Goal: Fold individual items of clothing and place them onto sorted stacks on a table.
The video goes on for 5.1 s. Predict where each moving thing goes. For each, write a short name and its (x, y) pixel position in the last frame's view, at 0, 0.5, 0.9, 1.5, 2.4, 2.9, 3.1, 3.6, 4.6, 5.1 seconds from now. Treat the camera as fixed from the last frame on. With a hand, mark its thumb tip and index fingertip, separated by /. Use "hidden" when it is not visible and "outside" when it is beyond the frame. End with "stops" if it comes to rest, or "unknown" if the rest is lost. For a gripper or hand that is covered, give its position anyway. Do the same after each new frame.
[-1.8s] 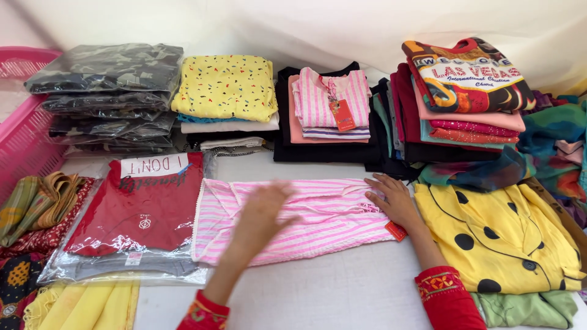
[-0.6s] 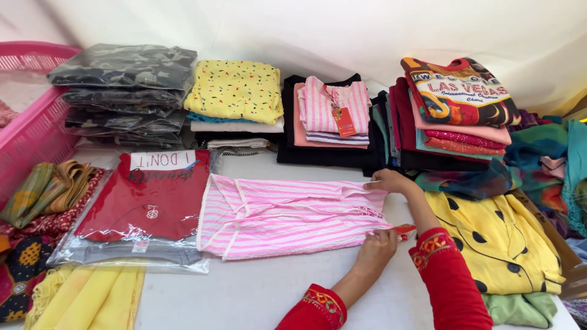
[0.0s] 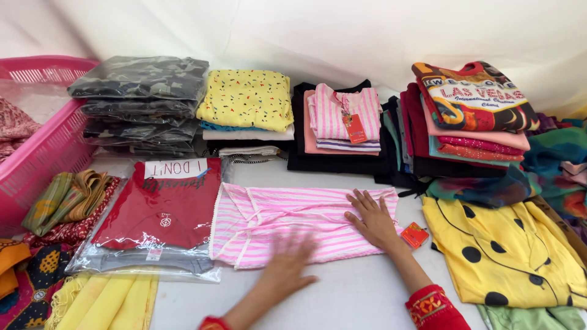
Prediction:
pink and white striped garment with red tag: (305, 225) (305, 225) (305, 225) (302, 221) (307, 218) (301, 213) (301, 219) (300, 223) (303, 221) (306, 220)
left hand: (318, 280)/(316, 241) (219, 192)/(221, 175) (217, 191)/(197, 167) (241, 245)/(243, 241) (257, 197)/(250, 195) (240, 216)/(216, 209) (209, 216)/(176, 221) (255, 186)/(262, 182) (238, 250)/(221, 242) (257, 206)/(249, 208)

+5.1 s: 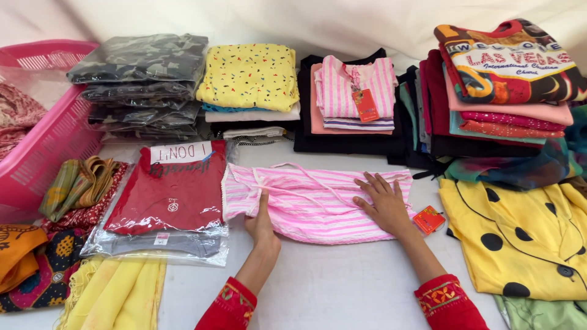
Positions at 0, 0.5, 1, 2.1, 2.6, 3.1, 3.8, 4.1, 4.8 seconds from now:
pink and white striped garment with red tag: (316, 204) (322, 200) (346, 202) (354, 206) (354, 207) (341, 202) (325, 201) (331, 202) (333, 226)
left hand: (265, 191)/(259, 192) (267, 176)/(248, 200) (320, 199)/(313, 193) (344, 210)/(338, 188) (350, 213)/(340, 188) (349, 212)/(341, 189) (354, 213)/(342, 192) (356, 214)/(343, 192) (337, 247)/(330, 222)
right hand: (355, 201)/(357, 179) (354, 200)/(354, 179) (354, 200)/(355, 179) (405, 178)/(425, 176) (403, 170)/(413, 174) (396, 157)/(401, 149) (349, 167)/(342, 158) (342, 183)/(346, 164) (380, 219)/(400, 209)

